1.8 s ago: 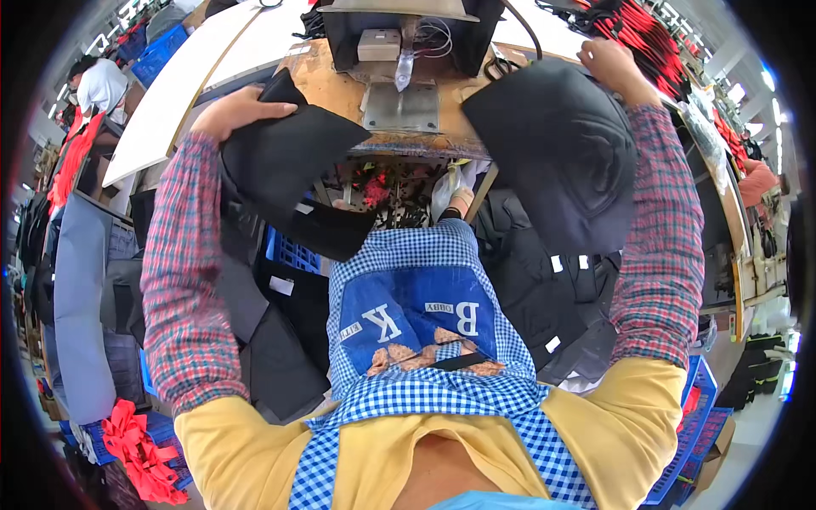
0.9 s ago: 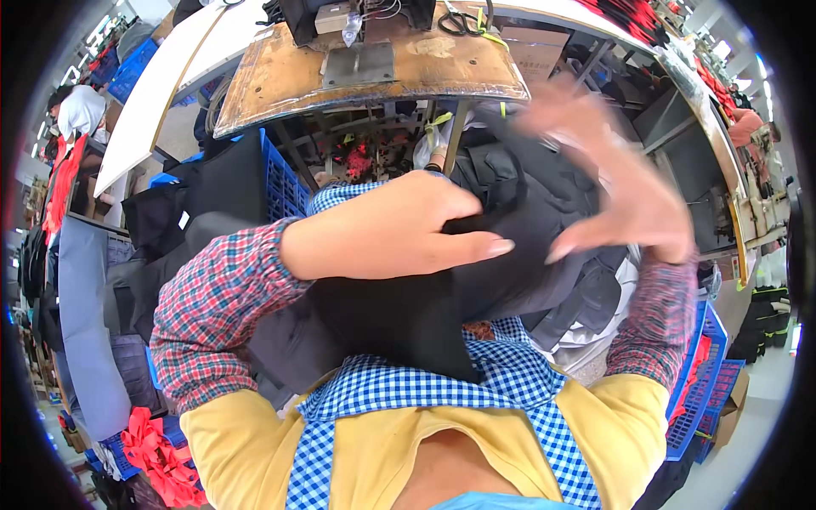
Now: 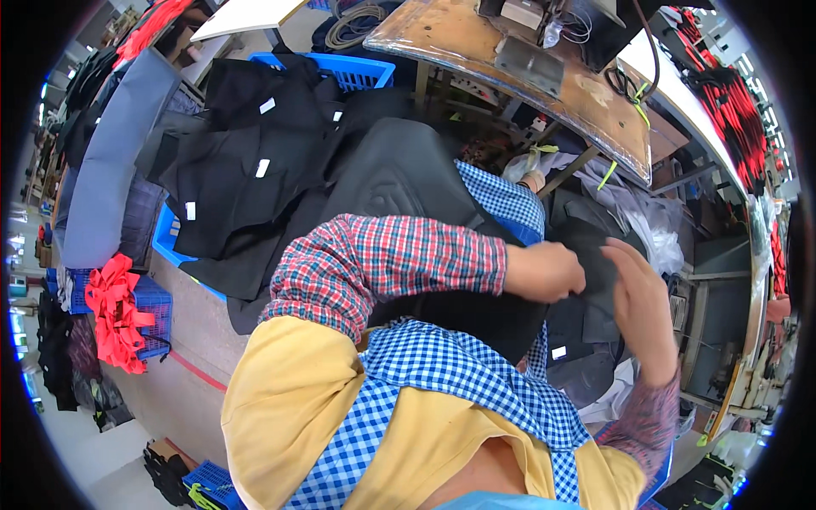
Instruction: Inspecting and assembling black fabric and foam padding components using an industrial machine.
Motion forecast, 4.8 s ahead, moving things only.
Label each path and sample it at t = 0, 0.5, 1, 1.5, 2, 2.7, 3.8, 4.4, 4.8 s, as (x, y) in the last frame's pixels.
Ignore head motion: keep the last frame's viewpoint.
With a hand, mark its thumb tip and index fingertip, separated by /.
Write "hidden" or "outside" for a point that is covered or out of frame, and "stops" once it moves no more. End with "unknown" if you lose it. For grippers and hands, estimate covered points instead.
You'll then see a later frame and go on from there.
black padded fabric panel: (589, 274) (601, 306) (578, 197) (584, 153) (586, 138) (646, 184) hidden hidden hidden
black padded fabric panel: (408, 198) (422, 230) (445, 125) (442, 86) (449, 81) (403, 74) (496, 298) stops
left hand: (563, 293)/(572, 288) (539, 251)/(532, 224) (527, 95)/(515, 91) (516, 64)/(505, 60) (518, 55)/(511, 55) (460, 21)/(448, 22) (569, 287)/(533, 284) stops
right hand: (622, 271)/(615, 247) (577, 212)/(587, 226) (567, 95)/(575, 106) (557, 60)/(562, 70) (562, 56)/(570, 66) (680, 106)/(687, 116) (599, 463)/(573, 461) (602, 461)/(586, 459) (605, 433)/(587, 416)

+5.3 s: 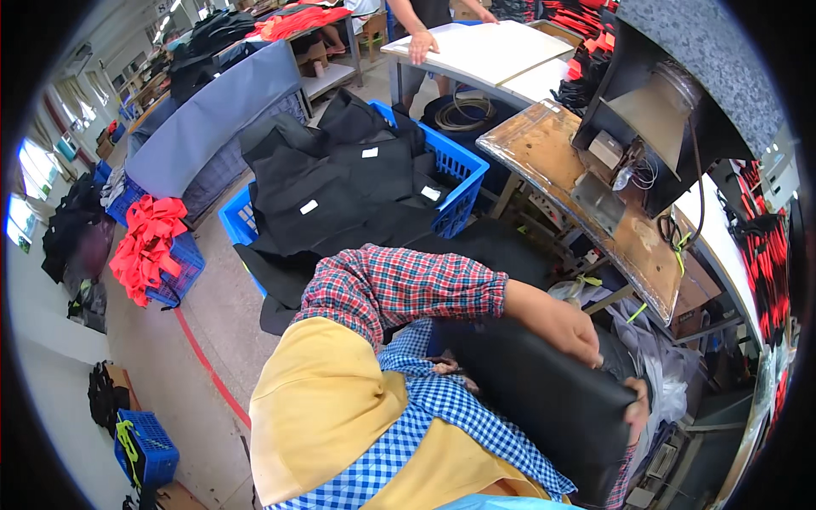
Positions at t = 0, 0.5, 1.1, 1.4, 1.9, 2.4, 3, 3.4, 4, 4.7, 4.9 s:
black padded fabric panel: (542, 389) (674, 383) (622, 395) (622, 405) (603, 353) (607, 295) (608, 279) (607, 277) (673, 358) hidden hidden
black padded fabric panel: hidden (524, 303) (594, 365) (572, 356) (517, 242) (531, 209) (532, 203) (526, 202) (497, 221) (512, 266) (517, 266)
left hand: (596, 366)/(585, 372) (602, 421)/(600, 416) (632, 351)/(612, 341) (584, 354)/(590, 316) (563, 241)/(561, 217) (574, 206)/(567, 191) (577, 194)/(575, 171) (574, 185)/(574, 173) (538, 163)/(533, 159) (548, 187)/(543, 182) (554, 199)/(552, 192)
right hand: (612, 408)/(613, 391) (677, 449)/(685, 429) (590, 397)/(603, 362) (620, 376)/(628, 367) (625, 267)/(622, 270) (629, 226)/(635, 232) (633, 208)/(639, 220) (635, 203)/(638, 213) (716, 280)/(716, 275) (737, 385)/(725, 360) (712, 413)/(699, 379)

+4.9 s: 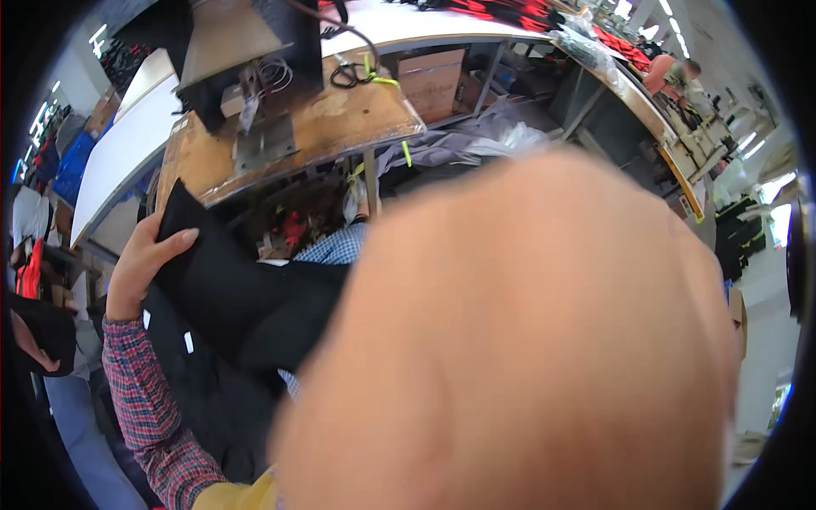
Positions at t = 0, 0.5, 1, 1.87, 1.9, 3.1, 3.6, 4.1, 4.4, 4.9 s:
black padded fabric panel: (242, 300) (363, 175) (449, 275) (423, 290) (424, 291) (414, 282) (478, 233) (527, 137) (455, 244) (447, 283)
black padded fabric panel: hidden hidden hidden hidden hidden hidden (349, 320) (432, 310) (384, 313) (326, 331)
left hand: (192, 234)/(196, 221) (259, 276)/(245, 257) (424, 299)/(392, 275) (190, 361)/(183, 362) (178, 378)/(170, 381) (245, 296)/(226, 264) (441, 223)/(425, 217) (475, 254)/(440, 235) (423, 277)/(400, 250) (340, 290)/(320, 260)
right hand: (423, 350)/(295, 370) (443, 167)/(429, 93) (476, 242)/(436, 134) (502, 213)/(479, 198) (498, 216)/(476, 202) (457, 200)/(434, 189) (552, 169)/(517, 166) (558, 186)/(528, 167) (440, 260)/(422, 219) (405, 258)/(396, 245)

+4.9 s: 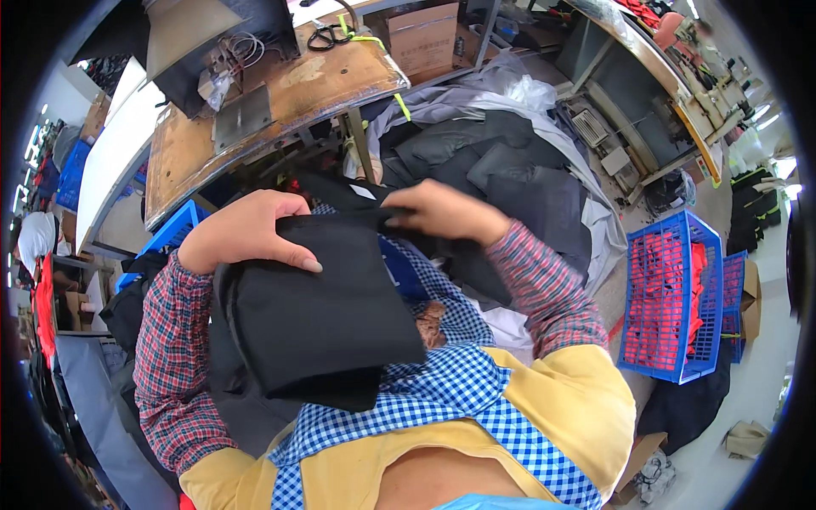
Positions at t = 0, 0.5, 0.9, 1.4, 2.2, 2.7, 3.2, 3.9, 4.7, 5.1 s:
black padded fabric panel: (446, 249) (378, 173) (340, 147) (320, 128) (321, 116) (419, 190) hidden hidden hidden hidden
black padded fabric panel: (306, 312) (185, 273) (165, 227) (163, 214) (167, 200) (179, 253) (365, 210) (341, 224) (259, 185) (258, 181)
black padded fabric panel: hidden hidden hidden hidden hidden hidden hidden (257, 255) (182, 216) (174, 226)
left hand: (315, 268)/(297, 235) (202, 213)/(205, 185) (193, 178)/(197, 167) (189, 164)/(197, 155) (190, 146)/(192, 132) (196, 169)/(199, 167) (286, 189)/(291, 207) (263, 220)/(259, 222) (197, 134)/(187, 160) (194, 131)/(186, 154)
right hand: (395, 224)/(385, 211) (283, 120)/(318, 113) (277, 98)/(282, 94) (266, 84)/(275, 81) (271, 62)/(291, 59) (279, 111)/(278, 85) (428, 34)/(418, 7) (320, 165)/(317, 148) (250, 121)/(255, 115) (249, 114)/(251, 114)

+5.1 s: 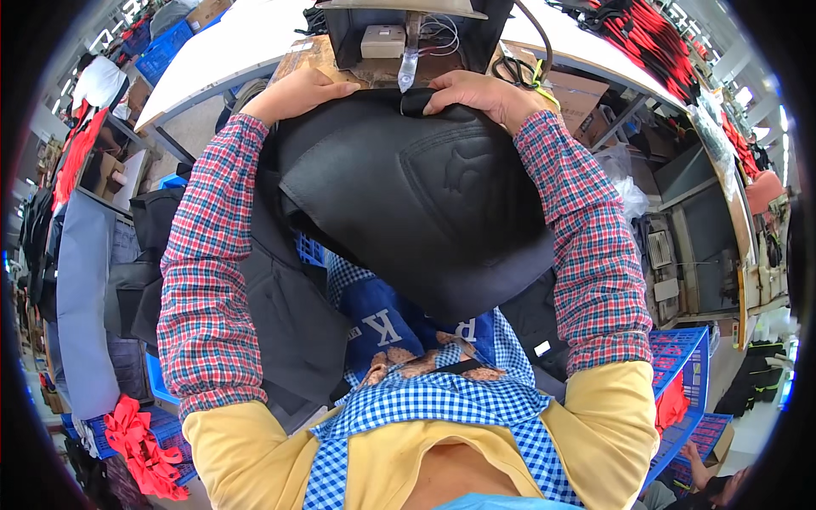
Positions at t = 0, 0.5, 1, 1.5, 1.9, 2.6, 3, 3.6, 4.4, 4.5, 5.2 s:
black padded fabric panel: (427, 198) (423, 195) (448, 188) (602, 246) (640, 304) hidden hidden hidden hidden hidden hidden
black padded fabric panel: (278, 172) (271, 175) (271, 162) (323, 236) (448, 283) (590, 314) (632, 261) (618, 320) (606, 320) (606, 318) (572, 373)
black padded fabric panel: hidden hidden hidden hidden hidden (460, 374) (518, 370) (463, 350) (490, 348) (489, 347) (480, 350)
left hand: (354, 87)/(325, 103) (353, 79)/(324, 92) (300, 79)/(278, 96) (283, 156)/(272, 178) (393, 226)/(364, 233) (566, 283)/(532, 269) (588, 334)/(570, 310) (521, 297)/(526, 283) (545, 302)/(539, 295) (544, 304)/(539, 295) (533, 314)/(526, 299)
right hand: (427, 109)/(421, 106) (429, 101)/(424, 103) (479, 109)/(463, 88) (644, 186)/(650, 181) (480, 291)/(469, 252) (631, 269)/(654, 206) (615, 325)/(636, 323) (546, 320)/(549, 288) (520, 364)/(526, 342) (534, 353)/(542, 332) (573, 308)/(566, 287)

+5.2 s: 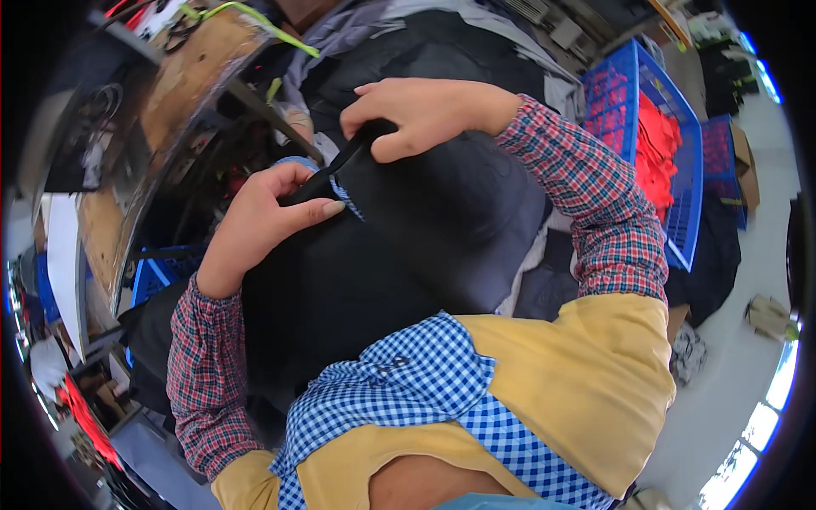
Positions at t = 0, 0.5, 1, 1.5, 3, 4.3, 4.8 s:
black padded fabric panel: (459, 217) (274, 174) (212, 155) (205, 138) hidden hidden hidden
black padded fabric panel: (312, 293) (198, 325) (153, 279) (151, 266) (183, 334) (185, 294) (190, 290)
left hand: (333, 207)/(322, 197) (165, 240)/(159, 229) (127, 206)/(128, 199) (120, 191)/(118, 188) (145, 276)/(138, 266) (113, 227)/(128, 226) (112, 225)/(128, 224)
right hand: (380, 154)/(359, 139) (165, 161)/(183, 142) (124, 150)/(136, 137) (118, 138)/(130, 126) (164, 255)/(162, 228) unknown

